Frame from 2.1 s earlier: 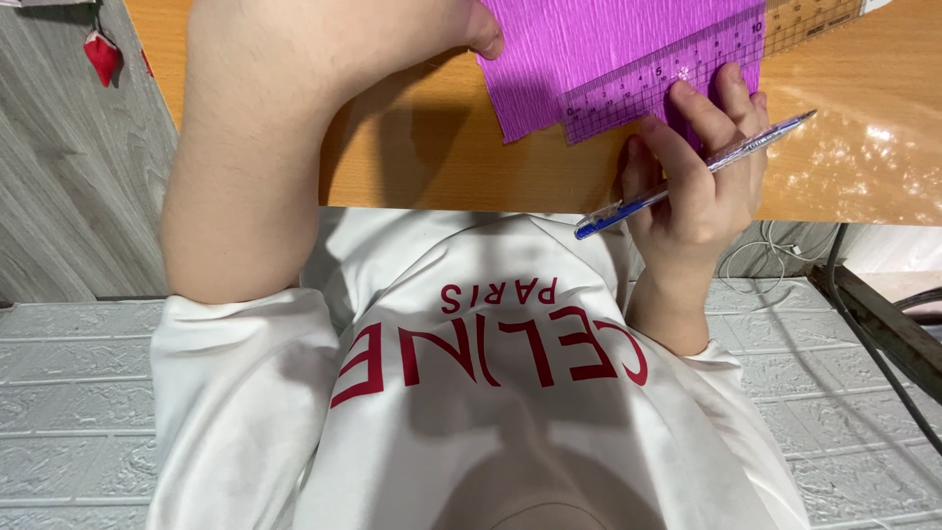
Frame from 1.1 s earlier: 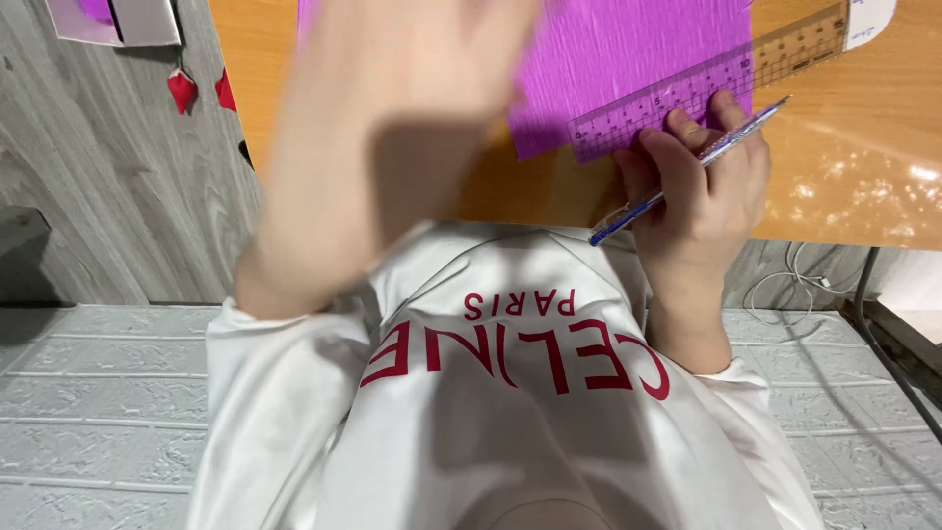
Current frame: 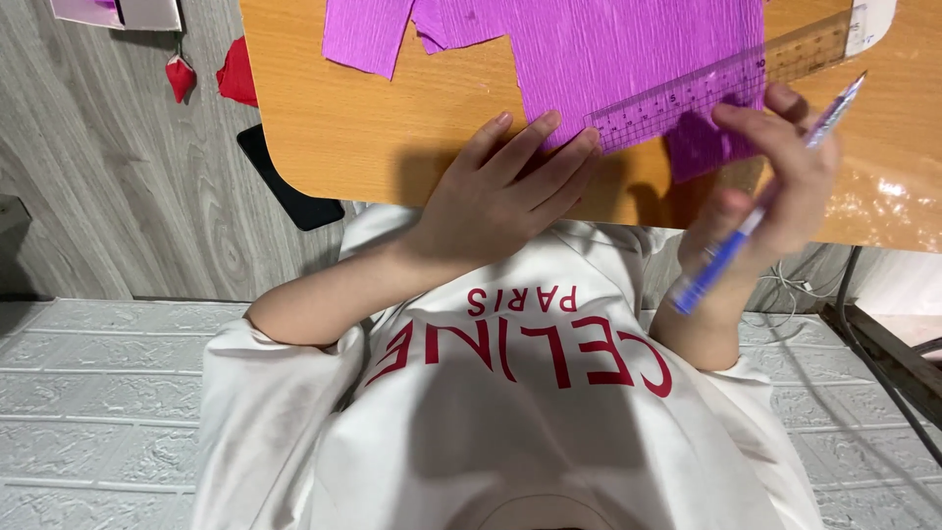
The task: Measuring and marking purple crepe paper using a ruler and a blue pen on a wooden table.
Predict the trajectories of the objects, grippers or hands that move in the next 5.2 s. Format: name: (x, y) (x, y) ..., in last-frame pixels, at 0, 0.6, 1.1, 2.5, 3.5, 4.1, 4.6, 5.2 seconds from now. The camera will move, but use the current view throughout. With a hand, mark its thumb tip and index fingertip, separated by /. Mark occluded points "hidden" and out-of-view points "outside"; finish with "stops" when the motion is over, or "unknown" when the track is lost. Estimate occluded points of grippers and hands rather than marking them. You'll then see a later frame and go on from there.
blue and clear pen: (770, 193) (755, 130) (735, 129) (786, 125) (707, 168) (750, 178) (663, 151) (634, 155)
clear plastic ruler: (718, 84) (732, 87) (729, 86) (731, 86) (756, 161) stops
large purple crepe paper sheet: (626, 49) (626, 49) (626, 49) (626, 49) (626, 49) (626, 49) (620, 24) (611, 22)
left hand: (566, 172)/(593, 155) (574, 178)/(598, 153) (571, 174)/(596, 152) (574, 181)/(599, 150) (578, 187)/(576, 147) (577, 186)/(576, 148) (584, 184)/(576, 151) (586, 188)/(580, 148)
right hand: (739, 208)/(739, 119) (647, 58)/(653, 116) (627, 60)/(653, 122) (740, 54)/(709, 66) (700, 72)/(694, 66) (737, 75)/(730, 103) (616, 103)/(634, 107) (616, 100)/(627, 138)

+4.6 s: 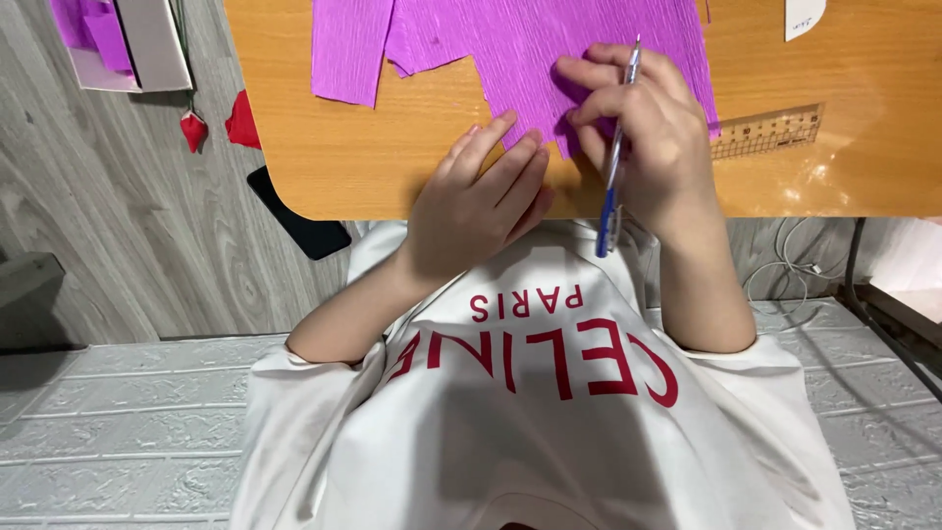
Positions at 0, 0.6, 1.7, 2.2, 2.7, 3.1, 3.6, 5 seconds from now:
blue and clear pen: (618, 147) (594, 153) (594, 155) (585, 164) (582, 166) (584, 164) (579, 174) (562, 184)
clear plastic ruler: (704, 144) (705, 142) (688, 141) (681, 139) (678, 141) (680, 138) (674, 139) (667, 140)
left hand: (553, 185)/(542, 156) (556, 189)/(546, 153) (549, 185)/(539, 154) (549, 183)/(526, 164) (542, 179)/(520, 166) (536, 175)/(523, 161) (545, 182)/(530, 154) (533, 171)/(529, 137)
right hand: (571, 110)/(585, 111) (571, 107)/(585, 139) (548, 119)/(589, 140) (560, 119)/(586, 152) (553, 122)/(583, 151) (562, 119)/(585, 150) (574, 125)/(580, 163) (551, 139)/(563, 166)

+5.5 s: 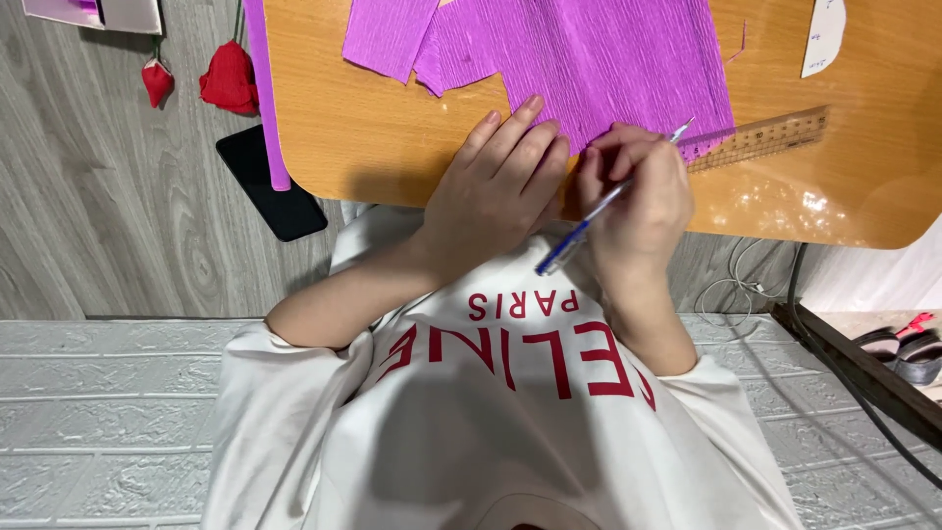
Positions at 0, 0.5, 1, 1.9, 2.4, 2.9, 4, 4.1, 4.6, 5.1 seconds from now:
blue and clear pen: (615, 196) (629, 205) (626, 206) (621, 206) (611, 205) (608, 208) (635, 199) (638, 203) (760, 242) (695, 247)
clear plastic ruler: (704, 152) (729, 152) (749, 151) (746, 150) (736, 148) (734, 149) (728, 146) (737, 148) (755, 160) (732, 159)
left hand: (564, 174)/(567, 140) (587, 128)/(571, 145) (603, 116)/(588, 157) (593, 121)/(567, 146) (627, 145)/(584, 144) (646, 154)/(593, 147) (57, 150)/(59, 148) (80, 165)/(53, 159) (569, 196)/(564, 193) (580, 150)/(545, 103)
right hand: (601, 145)/(618, 173) (618, 152)/(632, 186) (619, 160)/(628, 193) (614, 170)/(630, 188) (602, 162)/(621, 185) (602, 174)/(617, 187) (622, 140)/(637, 182) (625, 144)/(641, 184) (748, 184)/(765, 221) (634, 234)/(674, 212)

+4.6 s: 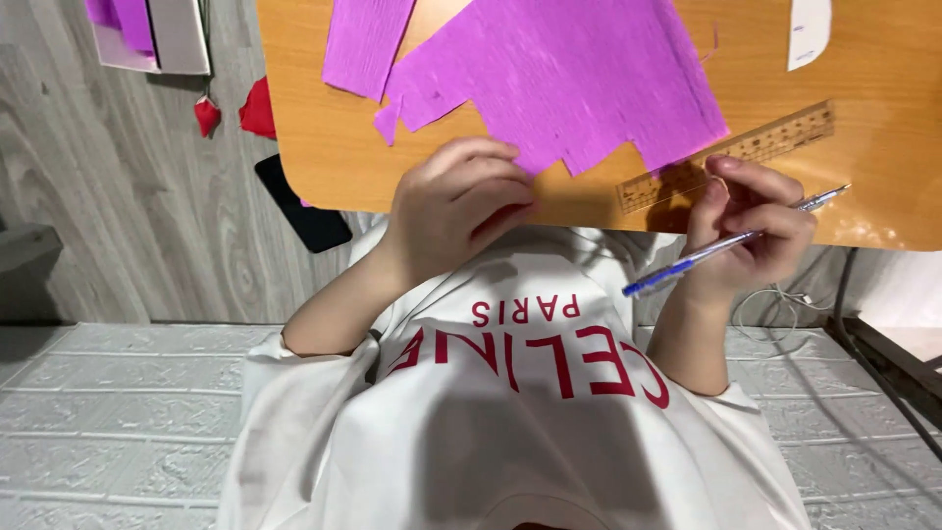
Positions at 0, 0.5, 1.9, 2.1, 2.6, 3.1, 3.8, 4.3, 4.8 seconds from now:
blue and clear pen: (736, 240) (688, 249) (679, 302) (655, 251) (735, 250) (641, 197) (721, 212) (679, 177) (686, 157)
clear plastic ruler: (726, 156) (721, 158) (650, 247) (607, 208) (755, 134) (630, 58) (547, 84) (535, 88) (537, 90)
large purple crepe paper sheet: (574, 62) (560, 64) (539, 89) (526, 98) (567, 74) (593, 50) (599, 63) stops
left hand: (533, 198)/(528, 195) (544, 154)/(510, 112) (543, 242)/(556, 232) (512, 181)/(520, 191) (560, 182)/(587, 146) (531, 101)/(523, 42) (542, 128)/(521, 28) (551, 140)/(527, 31) (558, 141)/(529, 32)
right hand: (719, 181)/(741, 219) (624, 237)/(667, 215) (642, 274)/(694, 260) (608, 220)/(642, 204) (704, 201)/(780, 177) (618, 136)/(651, 118) (765, 238)/(733, 150) (650, 130)/(681, 143) (675, 148)/(697, 133)

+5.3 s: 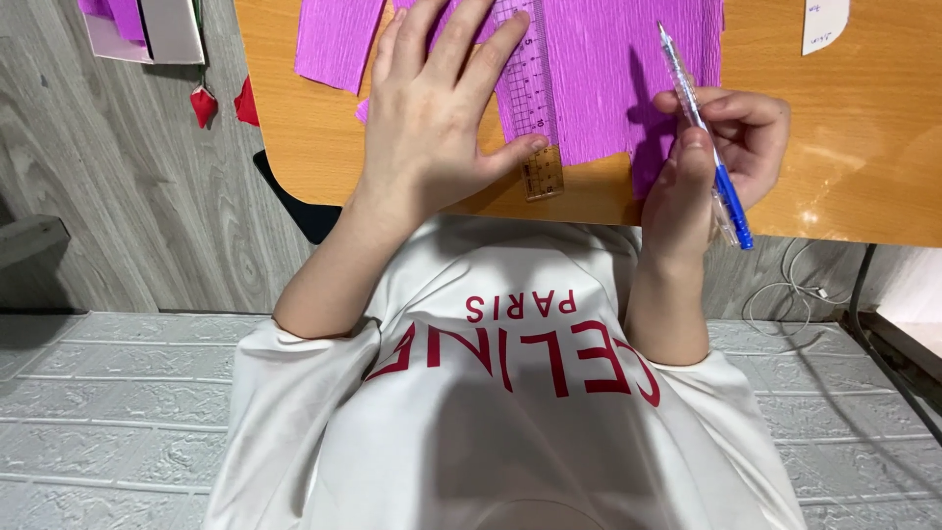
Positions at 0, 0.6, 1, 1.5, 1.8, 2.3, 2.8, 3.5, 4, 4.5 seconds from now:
blue and clear pen: (704, 135) (690, 138) (702, 139) (729, 169) (714, 159) (783, 55) (826, 36) (808, 61) (780, 96) (683, 47)
right hand: (698, 130)/(715, 117) (681, 135)/(698, 116) (694, 128)/(711, 118) (720, 160)/(727, 159) (690, 154)/(700, 135) outside/(717, 19) (833, 36)/outside (887, 66)/(783, 3) (864, 142)/(756, 53) outside

